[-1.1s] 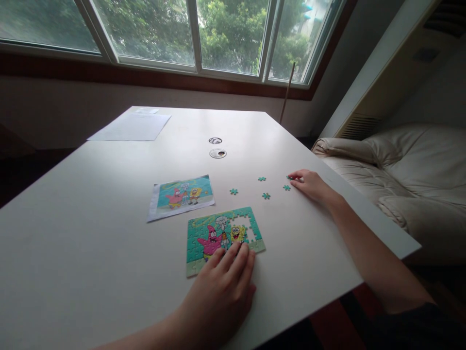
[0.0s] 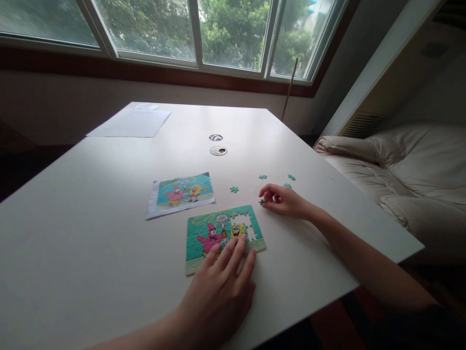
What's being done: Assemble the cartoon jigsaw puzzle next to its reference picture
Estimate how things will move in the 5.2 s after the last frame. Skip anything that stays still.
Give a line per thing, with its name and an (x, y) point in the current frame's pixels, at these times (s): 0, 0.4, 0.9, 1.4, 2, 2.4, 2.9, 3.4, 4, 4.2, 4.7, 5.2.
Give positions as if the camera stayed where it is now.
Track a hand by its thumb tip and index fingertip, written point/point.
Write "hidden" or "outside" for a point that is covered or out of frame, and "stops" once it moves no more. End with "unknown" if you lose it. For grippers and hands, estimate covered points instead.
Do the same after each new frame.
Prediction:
teal jigsaw piece: (261, 202) (260, 208) (258, 209) (258, 212) (259, 210) (258, 209) (254, 207) (254, 203) (252, 207) (252, 208) (250, 229) (247, 229)
left hand: (251, 280)/(256, 253) (251, 280)/(257, 254) (252, 279)/(256, 254) (252, 280)/(256, 254) (224, 222)/(215, 202) (217, 218)/(207, 203) (218, 223)/(208, 202) (220, 224)/(211, 202) (220, 223)/(211, 201) (220, 225)/(212, 201) (241, 261)/(237, 234) (240, 258)/(241, 233)
right hand: (266, 205)/(261, 200) (259, 208)/(260, 205) (259, 209)/(260, 205) (259, 211)/(258, 208) (259, 210)/(255, 208) (258, 209)/(256, 206) (255, 207)/(254, 205) (254, 202)/(257, 204) (254, 208)/(255, 209) (255, 208)/(257, 210) (249, 231)/(252, 229) (249, 229)/(252, 226)

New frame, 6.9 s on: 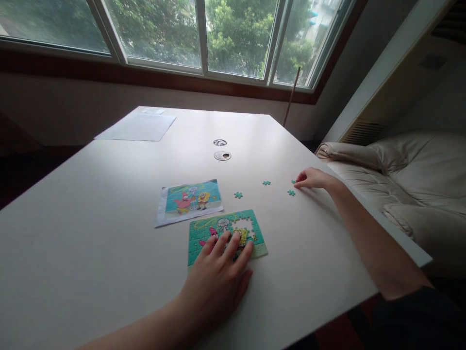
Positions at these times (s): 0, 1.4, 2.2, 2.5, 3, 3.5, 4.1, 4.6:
teal jigsaw piece: (294, 182) (247, 228) hidden hidden hidden hidden hidden hidden
teal jigsaw piece: (291, 193) (291, 193) (290, 193) (290, 193) (285, 196) (264, 198) hidden hidden
teal jigsaw piece: (238, 195) (238, 195) (238, 195) (238, 195) (238, 195) (238, 195) (237, 200) (237, 223)
left hand: (249, 266)/(252, 245) (248, 268)/(251, 246) (248, 273)/(257, 250) (250, 274)/(257, 249) (251, 275)/(257, 251) (222, 228)/(226, 229) (221, 245)/(227, 238) (222, 246)/(229, 238)
right hand: (295, 187)/(298, 186) (251, 229)/(247, 226) (276, 199)/(275, 197) (291, 196)/(291, 192) (286, 200)/(286, 196) (264, 200)/(263, 198) (238, 205)/(238, 199) (238, 225)/(237, 221)

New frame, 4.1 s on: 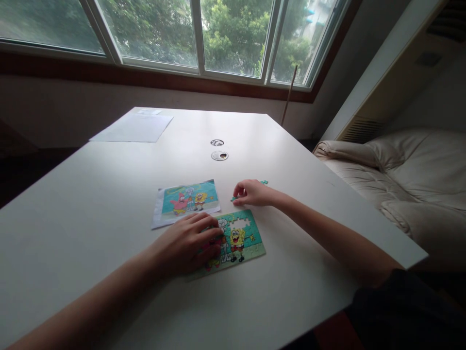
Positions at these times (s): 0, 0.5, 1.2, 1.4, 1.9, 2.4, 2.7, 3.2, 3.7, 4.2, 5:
teal jigsaw piece: (234, 200) (233, 224) stops
teal jigsaw piece: (264, 182) (264, 182) (264, 182) (264, 182) (263, 182) (266, 188) (252, 194) (239, 215) (240, 221) stops
left hand: (217, 246)/(224, 239) (219, 247)/(226, 239) (219, 247)/(229, 232) stops
right hand: (235, 206)/(235, 200) (235, 225)/(234, 222) (233, 226)/(233, 224) (233, 226)/(233, 224) (267, 182)/(264, 178) (267, 191)/(269, 188) (254, 198)/(250, 196) (241, 220)/(237, 215) (241, 220)/(238, 218) (240, 223)/(239, 218) (265, 206)/(266, 201)

